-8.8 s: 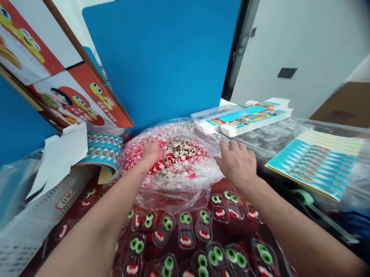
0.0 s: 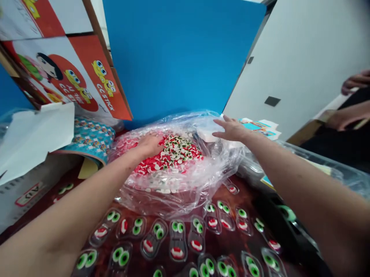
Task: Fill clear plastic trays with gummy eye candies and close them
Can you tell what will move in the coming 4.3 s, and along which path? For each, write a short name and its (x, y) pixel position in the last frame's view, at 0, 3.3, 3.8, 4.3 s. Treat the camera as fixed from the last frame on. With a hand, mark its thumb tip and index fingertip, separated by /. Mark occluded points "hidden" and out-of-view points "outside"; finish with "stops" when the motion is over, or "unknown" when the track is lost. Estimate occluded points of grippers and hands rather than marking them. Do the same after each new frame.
plastic bag of gummy candies: (173, 160) (166, 160) stops
right hand: (214, 134)/(214, 122) (327, 272)/(305, 252) (315, 178)/(317, 174) (295, 202)/(291, 190)

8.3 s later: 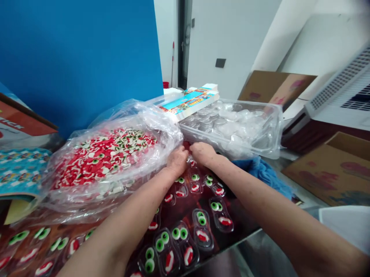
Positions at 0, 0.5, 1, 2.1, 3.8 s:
clear plastic lid: hidden hidden hidden (143, 236) (131, 266)
clear plastic lid: hidden hidden hidden (228, 217) (235, 224)
left hand: (188, 158)/(189, 157) (189, 163)/(188, 164) (208, 218)/(225, 219) (144, 239)/(138, 234) outside/(130, 275)

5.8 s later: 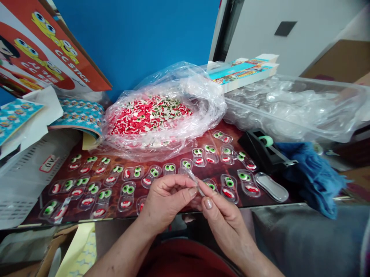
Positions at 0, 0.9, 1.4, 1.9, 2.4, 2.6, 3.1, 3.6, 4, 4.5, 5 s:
clear plastic lid: (194, 182) (194, 179) (193, 179) (195, 180) (199, 178) (206, 179) (208, 182) (208, 184) (206, 176) (196, 190) (196, 192)
left hand: (198, 189)/(195, 186) (198, 186)/(195, 184) (199, 185)/(191, 176) (197, 191)/(194, 179) (197, 191)/(202, 171) (198, 190)/(211, 178) (199, 196)/(211, 179) (199, 197)/(209, 172) (195, 189)/(208, 177) (189, 173)/(191, 186) (190, 178)/(193, 188)
right hand: (202, 202)/(199, 177) (201, 200)/(199, 176) (200, 200)/(198, 178) (202, 202)/(199, 179) (207, 203)/(201, 184) (208, 195)/(205, 186) (208, 197)/(201, 180) (211, 197)/(208, 191) (209, 188)/(215, 177) (201, 195)/(196, 195) (203, 190)/(199, 201)

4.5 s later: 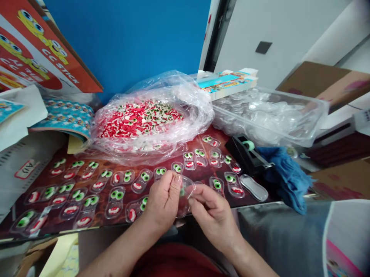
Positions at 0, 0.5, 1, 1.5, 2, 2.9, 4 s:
clear plastic lid: (185, 192) (185, 194) (185, 182) (189, 189) (186, 183) (197, 160) (217, 158)
left hand: (179, 176)/(180, 189) (180, 181)/(183, 190) (187, 192)/(191, 186) (184, 199)/(193, 201) (190, 197)/(189, 201) (194, 155)/(192, 155) (210, 163)/(209, 162)
right hand: (190, 197)/(185, 197) (192, 192)/(188, 203) (194, 190)/(185, 192) (191, 201)/(187, 210) (195, 196)/(189, 202) (276, 162)/(268, 164) (224, 167)/(226, 166)

